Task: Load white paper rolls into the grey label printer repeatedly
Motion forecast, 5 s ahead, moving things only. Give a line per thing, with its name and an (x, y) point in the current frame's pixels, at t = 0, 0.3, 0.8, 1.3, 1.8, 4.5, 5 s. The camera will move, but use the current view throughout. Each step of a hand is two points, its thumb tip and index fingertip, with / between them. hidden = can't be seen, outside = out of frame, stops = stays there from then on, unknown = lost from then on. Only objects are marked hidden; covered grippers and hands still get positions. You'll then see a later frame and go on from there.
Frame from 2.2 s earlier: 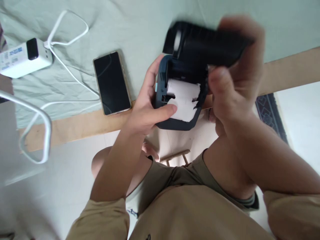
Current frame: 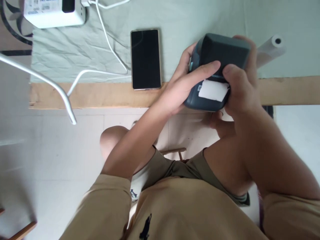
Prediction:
grey label printer: (215, 73) (217, 75) (219, 76) (224, 74) (226, 76) hidden (212, 67)
thin white paper roll with black core: hidden hidden hidden hidden hidden (215, 63) (271, 52)
right hand: (226, 74)/(231, 41) (227, 77)/(232, 46) (230, 73)/(231, 52) (234, 73)/(237, 49) (233, 73)/(240, 48) (215, 67)/(209, 59) unknown

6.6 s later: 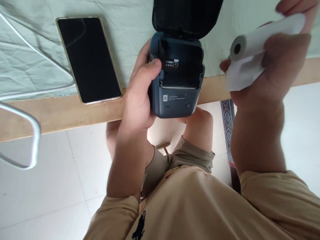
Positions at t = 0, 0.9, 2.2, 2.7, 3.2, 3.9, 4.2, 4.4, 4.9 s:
grey label printer: (177, 73) (173, 77) (174, 74) (172, 73) (172, 76) (171, 79) (177, 74) (171, 72) (169, 75)
thicker white paper roll with small core: (266, 40) (225, 58) (174, 71) (174, 70) hidden hidden hidden hidden (158, 89)
left hand: (157, 51)/(167, 38) (156, 56)/(169, 46) (174, 86)/(152, 27) (175, 87)/(142, 26) (178, 99)/(139, 27) (172, 72)/(162, 45) (143, 52)/(167, 53) (133, 46)/(159, 46) (130, 40)/(162, 63)
right hand: (256, 51)/(255, 20) (225, 62)/(216, 48) (201, 76)/(200, 60) (179, 78)/outside unknown

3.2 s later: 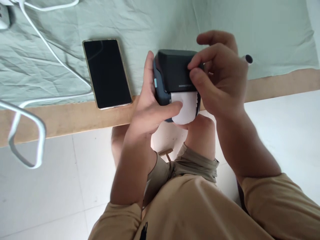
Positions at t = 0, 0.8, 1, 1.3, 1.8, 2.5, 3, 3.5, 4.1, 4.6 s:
grey label printer: (178, 85) (178, 88) (182, 84) (176, 82) (176, 85) (175, 86) (172, 83) (175, 81) (174, 81) (174, 78)
thicker white paper roll with small core: hidden hidden hidden hidden (167, 99) (178, 83) (256, 55) (226, 68) (209, 76) (209, 76)
left hand: (182, 104)/(150, 47) (179, 83)/(170, 62) (155, 68)/(174, 68) (148, 63)/(167, 62) (146, 59)/(170, 76) (166, 70)/(170, 77) (154, 64)/(175, 67) (160, 62)/(179, 64) (153, 55)/(179, 64) (155, 65)/(169, 72)

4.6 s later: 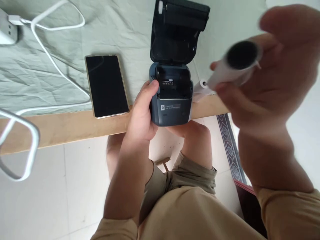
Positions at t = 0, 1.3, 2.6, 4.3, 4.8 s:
grey label printer: (171, 92) (167, 92) (169, 96) (169, 101) (170, 100)
thin white paper roll with black core: (234, 65) (161, 97) hidden (125, 140) (151, 118)
left hand: (154, 81)/(166, 87) (168, 98)/(156, 78) (161, 84)/(162, 89) (161, 82)/(162, 99) (163, 81)/(165, 97)
right hand: (226, 91)/(269, 31) (188, 58)/(181, 35) unknown

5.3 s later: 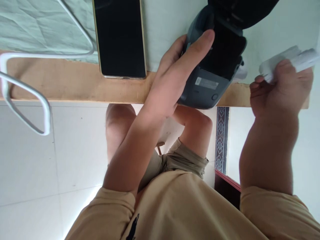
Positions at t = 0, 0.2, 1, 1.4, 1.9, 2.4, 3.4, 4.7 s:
grey label printer: (211, 61) (213, 59) (214, 58) (210, 58) (213, 54) (214, 61) (210, 54) (222, 63)
thin white paper roll with black core: (287, 63) (282, 61) (254, 66) stops
left hand: (212, 29)/(213, 46) (215, 26)/(215, 47) (214, 20)/(212, 48) (224, 21)/(217, 45) (213, 19)/(203, 48) (214, 68)/(200, 17) (233, 14)/(212, 20) (142, 147)/(152, 152)
right hand: (274, 66)/(278, 57) (253, 71)/(282, 52) unknown

